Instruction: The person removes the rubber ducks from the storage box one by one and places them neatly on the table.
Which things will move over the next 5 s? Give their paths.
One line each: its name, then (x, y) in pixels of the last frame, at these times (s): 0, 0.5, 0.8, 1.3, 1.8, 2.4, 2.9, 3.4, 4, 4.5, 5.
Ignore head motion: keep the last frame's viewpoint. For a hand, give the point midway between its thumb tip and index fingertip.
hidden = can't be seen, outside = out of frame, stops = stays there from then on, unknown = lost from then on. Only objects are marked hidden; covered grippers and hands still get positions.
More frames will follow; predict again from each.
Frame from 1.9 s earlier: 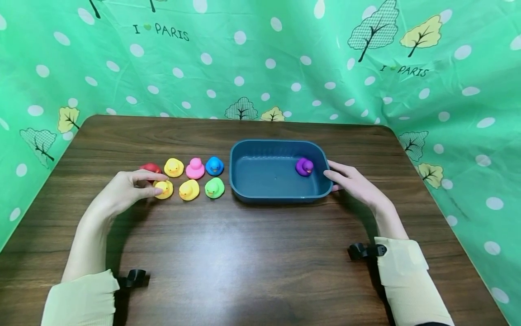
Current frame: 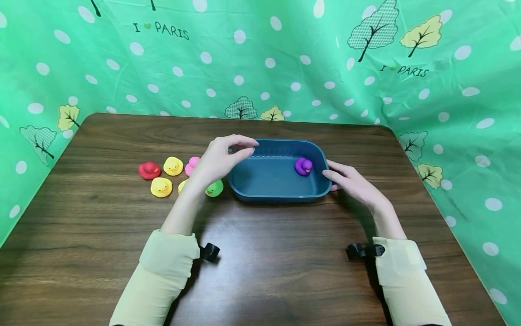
purple rubber duck: (304, 167) (304, 167) (304, 167) (304, 167) (304, 167) (304, 167) (304, 166) (304, 168) (300, 162) (287, 149) (265, 135)
left hand: (263, 147) (287, 148) (299, 151) (314, 156) (319, 159) (320, 162) (321, 166) (320, 166) (317, 159) (303, 145) (278, 129)

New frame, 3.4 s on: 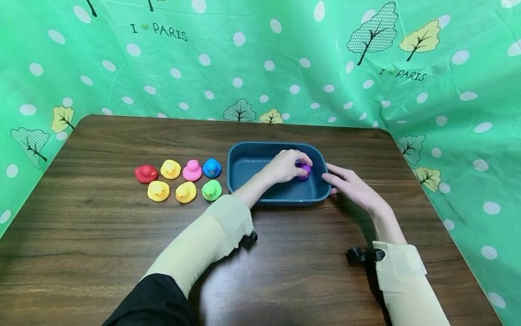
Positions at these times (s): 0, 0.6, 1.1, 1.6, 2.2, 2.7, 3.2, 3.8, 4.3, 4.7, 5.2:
purple rubber duck: (303, 171) (300, 165) (287, 152) (264, 138) (230, 129) (204, 133) (189, 140) (184, 147) (181, 150) stops
left hand: (319, 169) (316, 162) (303, 148) (278, 132) (242, 122) (214, 127) (199, 135) (194, 143) (190, 146) (190, 146) (187, 142)

